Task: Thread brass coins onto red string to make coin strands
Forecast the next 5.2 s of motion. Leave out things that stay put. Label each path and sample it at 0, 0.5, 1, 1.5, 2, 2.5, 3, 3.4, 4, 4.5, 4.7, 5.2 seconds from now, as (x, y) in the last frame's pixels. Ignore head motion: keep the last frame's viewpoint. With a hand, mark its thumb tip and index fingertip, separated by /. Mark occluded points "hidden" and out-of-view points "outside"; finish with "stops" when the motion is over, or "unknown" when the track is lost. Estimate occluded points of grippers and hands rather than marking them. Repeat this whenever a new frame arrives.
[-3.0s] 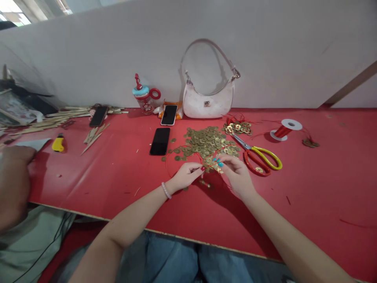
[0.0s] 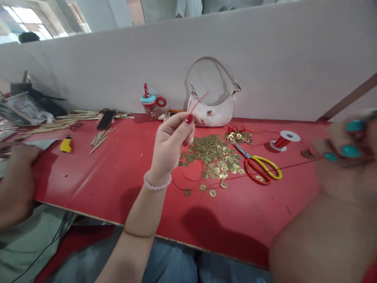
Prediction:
red string: (227, 180) (207, 192) (218, 188) (194, 186) (196, 186) stops
brass coin: (223, 185) (213, 192) stops
brass coin: hidden hidden hidden hidden hidden (222, 167) (221, 167) (221, 167) (217, 167) (216, 164) (210, 165) (210, 164)
left hand: (192, 117)/(201, 125) (139, 100)/(149, 112) (204, 128)/(212, 134) (215, 143)/(219, 149) (208, 167)/(212, 169) (209, 168)/(210, 170) (209, 168)/(212, 170) (209, 168)/(212, 170) (212, 173)/(213, 176) (205, 163)/(201, 171) (205, 163)/(201, 171) (207, 166)/(208, 166)

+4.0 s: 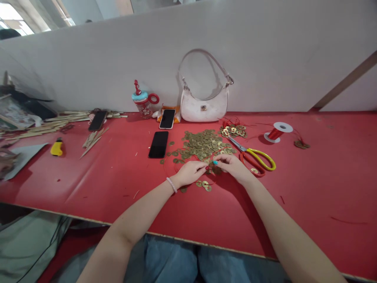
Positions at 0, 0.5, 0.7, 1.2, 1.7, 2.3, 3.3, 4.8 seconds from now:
red string: (194, 183) (194, 181) (193, 181) (194, 181) (193, 181) (193, 181) (193, 181) (192, 175)
brass coin: (212, 162) (211, 159) (205, 160) (205, 160) (205, 159) (205, 161) (204, 160) (203, 184)
left hand: (207, 168)/(209, 171) (200, 158)/(196, 167) (200, 159)/(197, 167) (202, 161)/(204, 161) (201, 161)/(203, 160) (201, 160)/(203, 161) (202, 161)/(206, 158) (158, 131)/(159, 134)
right hand: (214, 162)/(212, 162) (213, 159)/(212, 154) (208, 162)/(209, 158) (208, 161)/(206, 161) (209, 161)/(207, 157) (209, 163)/(210, 161) (207, 161)/(207, 161) (273, 138)/(264, 136)

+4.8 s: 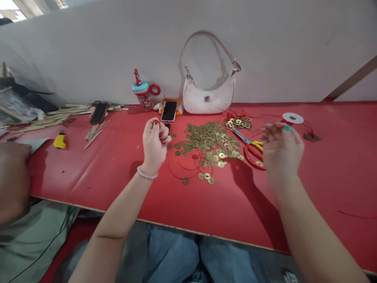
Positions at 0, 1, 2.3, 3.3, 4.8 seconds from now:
red string: (194, 167) (197, 170) (197, 157) (198, 156) (201, 161)
brass coin: hidden (214, 160) (208, 159) (206, 161) (205, 162)
left hand: (160, 120)/(161, 124) (203, 156)/(204, 152) (201, 158)/(202, 158) (203, 161)/(203, 160) (203, 161)/(205, 159)
right hand: (283, 128)/(273, 126) (218, 161)/(216, 157) (213, 161)/(212, 155) (213, 163)/(209, 157) (208, 163)/(209, 165)

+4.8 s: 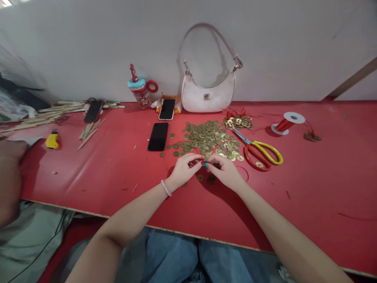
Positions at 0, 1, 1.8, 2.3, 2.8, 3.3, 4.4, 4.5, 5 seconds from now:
red string: (200, 163) (198, 168) (193, 172) (192, 173) (193, 176) (189, 176) (194, 168) (196, 167) (197, 161)
brass coin: (212, 176) (212, 176) (212, 176) (202, 169) (217, 177) (203, 178) stops
brass coin: (204, 163) (211, 165) (212, 169) (201, 168) (219, 175) (200, 175) stops
left hand: (202, 163)/(204, 160) (198, 157)/(194, 162) (98, 133)/(109, 143) (50, 130)/(68, 131) (43, 141)/(63, 134) (162, 130)/(163, 133) (189, 154)/(189, 152) (189, 154)/(190, 153) (192, 157)/(194, 156)
right hand: (208, 165)/(208, 166) (223, 154)/(216, 151) (301, 145)/(301, 144) (320, 149)/(322, 146) (351, 157)/(348, 153) (275, 138)/(273, 140) (216, 158)/(214, 153) (215, 158)/(214, 153) (210, 158)/(211, 160)

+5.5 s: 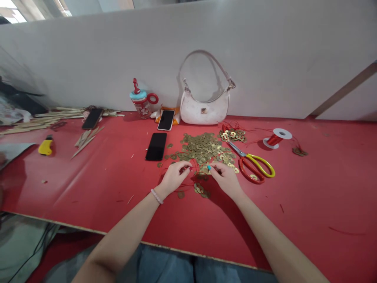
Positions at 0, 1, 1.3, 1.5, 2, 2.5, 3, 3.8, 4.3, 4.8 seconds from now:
brass coin: (204, 169) (202, 171) (201, 172) (201, 171) (200, 171) (197, 171) (196, 170) (197, 171) (198, 174) (198, 175)
left hand: (189, 169)/(193, 168) (192, 171)/(195, 172) (194, 173)/(198, 174) (196, 175)/(198, 176) (194, 173)/(196, 174) (191, 171)/(193, 170) (192, 172)/(193, 172) (193, 173)/(195, 173) (196, 175)/(198, 174) (195, 173)/(198, 172)
right hand: (209, 168)/(206, 170) (206, 168)/(202, 171) (205, 169)/(200, 172) (205, 170)/(201, 172) (207, 172)/(205, 167) (203, 176)/(203, 174) (201, 181)/(201, 179) (202, 177)/(201, 172) (202, 174)/(199, 174) (203, 175)/(197, 176)

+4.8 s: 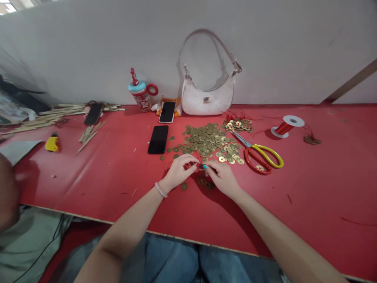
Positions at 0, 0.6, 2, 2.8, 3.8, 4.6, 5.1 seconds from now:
red string: (199, 160) (199, 161) (188, 171) (186, 169) (192, 165) (191, 165) (196, 162)
brass coin: hidden hidden hidden (226, 155) (203, 166) stops
left hand: (198, 165)/(201, 164) (197, 165)/(200, 165) (131, 134)/(135, 140) (175, 149)/(177, 144) (192, 161)/(195, 161) (190, 160)/(194, 160) (193, 164)/(197, 165)
right hand: (206, 167)/(200, 168) (207, 166)/(202, 168) (276, 142)/(274, 144) (230, 154)/(228, 153) (209, 164)/(203, 165) stops

